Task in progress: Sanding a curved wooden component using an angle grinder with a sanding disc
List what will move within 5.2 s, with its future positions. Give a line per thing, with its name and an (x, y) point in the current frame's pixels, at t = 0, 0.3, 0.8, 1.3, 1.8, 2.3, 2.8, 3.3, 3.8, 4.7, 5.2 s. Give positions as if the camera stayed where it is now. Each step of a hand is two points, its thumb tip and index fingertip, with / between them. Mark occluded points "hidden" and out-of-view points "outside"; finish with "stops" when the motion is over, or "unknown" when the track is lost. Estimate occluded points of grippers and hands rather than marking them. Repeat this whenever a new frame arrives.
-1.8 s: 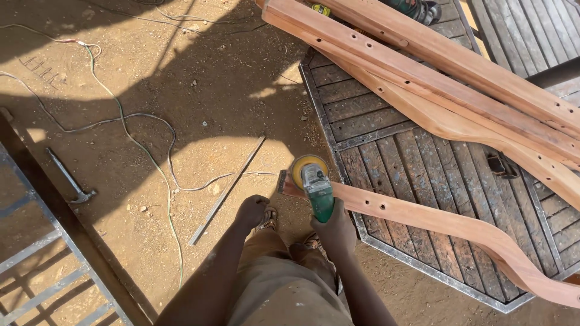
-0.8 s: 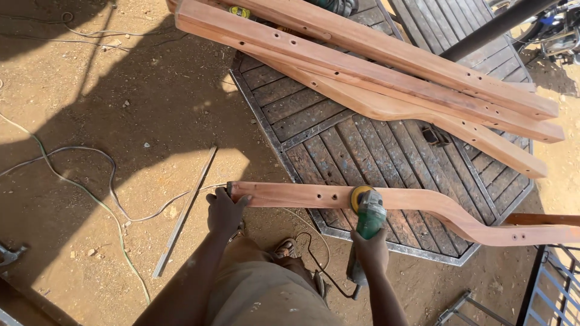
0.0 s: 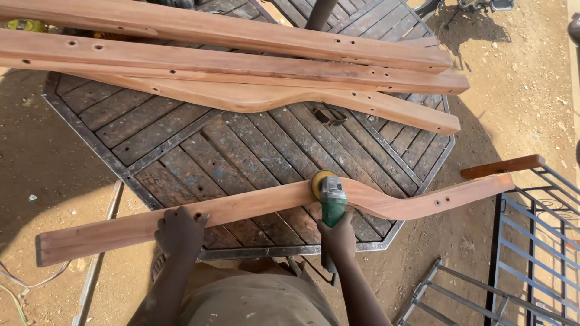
green angle grinder with yellow sanding disc: (333, 210) (431, 230) (348, 204) (403, 216) (319, 208) (429, 246) (393, 256) (326, 247) (299, 262) (273, 234) (339, 254)
long curved wooden piece with drilled holes: (304, 193) (341, 185) (369, 181) (339, 182) (349, 180) (352, 182) (342, 185) (251, 183) (232, 181) (278, 176) (281, 175)
left hand: (203, 215)/(184, 216) (250, 207)/(224, 205) (248, 208)/(221, 199) (252, 210)/(231, 193) (250, 210)/(229, 195) (288, 219)/(281, 184) (278, 215)/(279, 191) (200, 217)/(205, 190) (191, 185)/(179, 191) (221, 164)/(212, 176) (221, 167)/(214, 177)
right hand: (318, 222)/(341, 217) (416, 230)/(436, 243) (342, 221)/(356, 215) (390, 220)/(407, 226) (317, 224)/(332, 213) (414, 245)/(430, 258) (378, 253)/(382, 259) (314, 248)/(313, 253) (295, 265)/(285, 266) (259, 246)/(279, 241) (320, 257)/(338, 266)

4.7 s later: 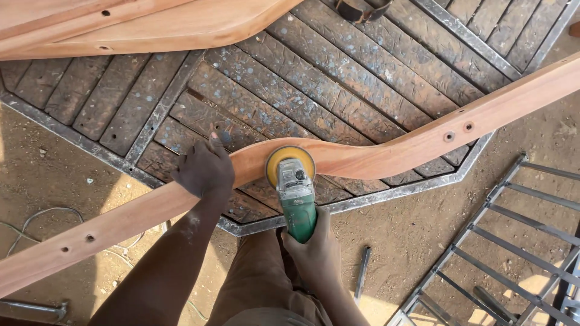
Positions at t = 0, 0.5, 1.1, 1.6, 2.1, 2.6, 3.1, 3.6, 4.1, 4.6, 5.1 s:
green angle grinder with yellow sanding disc: (299, 212) (391, 219) (376, 222) (271, 214) (333, 225) (280, 212) (312, 215) (329, 197) (287, 178) (391, 205) (305, 199)
long curved wooden piece with drilled holes: (276, 156) (282, 155) (277, 155) (268, 155) (267, 158) (258, 161) (263, 158) (265, 158) (263, 157) (277, 155) (273, 156)
left hand: (212, 135)/(209, 150) (214, 137)/(211, 150) (207, 136)/(207, 146) (186, 142)/(199, 148) (158, 180)/(156, 183) (153, 178)/(151, 182) stops
right hand: (284, 233)/(309, 216) (366, 229)/(393, 233) (352, 234)/(378, 234) (258, 237)/(282, 223) (307, 232)/(336, 239) (259, 233)/(289, 228) (288, 230)/(316, 226) (304, 210)/(335, 206) (267, 205)/(298, 191) (365, 211)/(395, 220) (292, 223)/(319, 211)

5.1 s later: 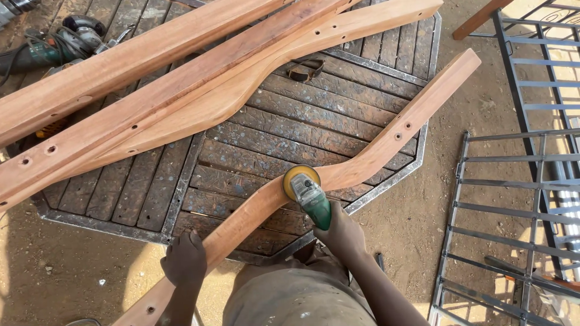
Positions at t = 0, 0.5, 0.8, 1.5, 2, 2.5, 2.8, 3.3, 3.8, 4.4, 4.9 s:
green angle grinder with yellow sanding disc: (317, 208) (411, 175) (446, 150) (435, 143) (410, 172) (460, 140) (416, 168) (449, 142) (416, 182) (397, 194) (386, 201)
long curved wooden piece with drilled holes: (279, 190) (299, 182) (292, 186) (297, 186) (294, 186) (296, 184) (295, 184) (294, 184) (293, 184) (294, 185) (287, 187)
left hand: (193, 235)/(191, 240) (278, 208)/(252, 189) (265, 205)/(248, 187) (277, 207)/(262, 194) (278, 215)/(253, 192) (277, 211)/(252, 189) (277, 213)/(252, 191) (269, 205)/(254, 195) (271, 209)/(251, 191) (273, 210)/(251, 190) (257, 229)/(241, 204)
right hand: (315, 229)/(331, 214) (401, 188)/(418, 176) (436, 161)/(455, 153) (428, 158)/(441, 144) (412, 189)/(417, 172) (452, 151)/(466, 147) (417, 184)/(425, 173) (441, 155)/(456, 143) (420, 198)/(424, 180) (397, 213)/(407, 199) (379, 217)/(393, 207)

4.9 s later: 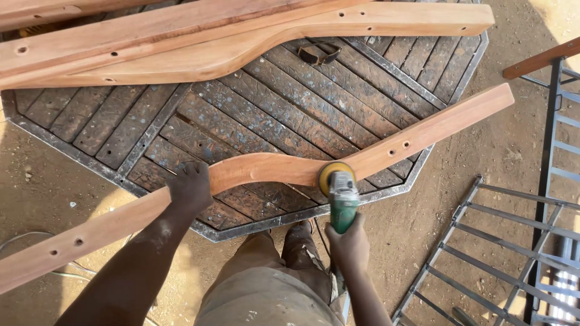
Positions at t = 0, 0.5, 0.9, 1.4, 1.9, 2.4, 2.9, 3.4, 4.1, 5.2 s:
green angle grinder with yellow sanding disc: (343, 212) (365, 215) (310, 210) (358, 221) (352, 207) (308, 197) (375, 195) (344, 202) (314, 205) (340, 201)
long curved wooden piece with drilled holes: (256, 168) (257, 167) (257, 167) (257, 167) (258, 167) (254, 167) (255, 168) (255, 167) (246, 169) (223, 175)
left hand: (210, 199)/(201, 168) (208, 195)/(199, 166) (208, 198)/(200, 167) (208, 197)/(198, 168) (205, 196)/(196, 170) (204, 197)/(196, 169) (206, 197)/(198, 168) (199, 184)/(196, 171) (174, 216)/(157, 184) (159, 209)/(151, 188)
right hand: (328, 226)/(348, 221) (347, 226)/(368, 229) (301, 230)/(320, 219) (341, 228)/(362, 233) (334, 221)/(355, 218) (301, 220)/(318, 204) (357, 205)/(380, 208) (326, 218)/(351, 209) (299, 223)/(324, 211) (317, 211)/(350, 210)

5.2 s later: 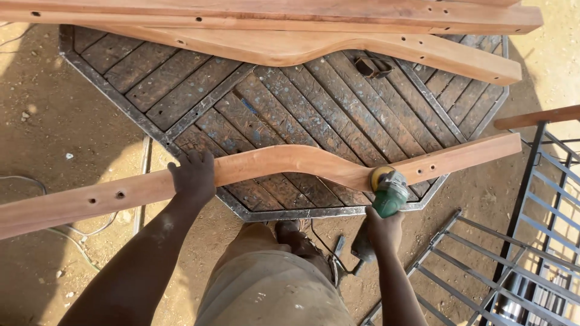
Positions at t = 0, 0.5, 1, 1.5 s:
green angle grinder with yellow sanding disc: (386, 205) (313, 181) (405, 209) (370, 200)
long curved wooden piece with drilled holes: (276, 158) (279, 158) (289, 157) (319, 163)
left hand: (207, 178)/(204, 156) (207, 179)/(206, 161) (209, 178)/(205, 161) (368, 213)/(366, 197)
right hand: (365, 210)/(392, 215) (302, 200)/(323, 187) (384, 214)/(409, 217) (365, 220)/(380, 210)

